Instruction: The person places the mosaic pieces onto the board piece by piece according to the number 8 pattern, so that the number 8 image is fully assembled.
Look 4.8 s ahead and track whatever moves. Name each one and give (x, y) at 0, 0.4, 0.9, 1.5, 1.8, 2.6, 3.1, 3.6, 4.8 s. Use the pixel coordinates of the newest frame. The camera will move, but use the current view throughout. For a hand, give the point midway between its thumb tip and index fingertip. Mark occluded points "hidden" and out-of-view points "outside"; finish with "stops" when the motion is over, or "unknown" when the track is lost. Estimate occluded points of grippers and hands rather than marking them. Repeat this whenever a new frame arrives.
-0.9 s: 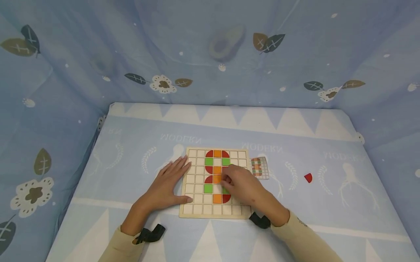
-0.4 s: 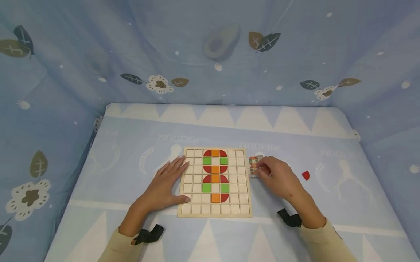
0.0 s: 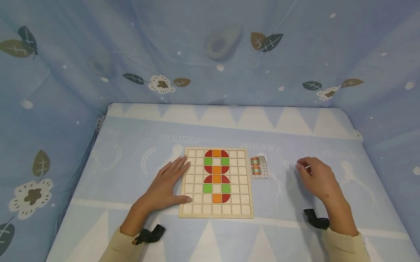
red quarter-circle mosaic piece: (308, 175) (308, 174) (310, 175) (312, 176) (300, 173) (222, 185) (206, 196) (207, 198) hidden
right hand: (296, 165) (306, 174) (307, 178) (312, 177) (301, 173) (222, 185) (205, 197) (206, 198) unknown

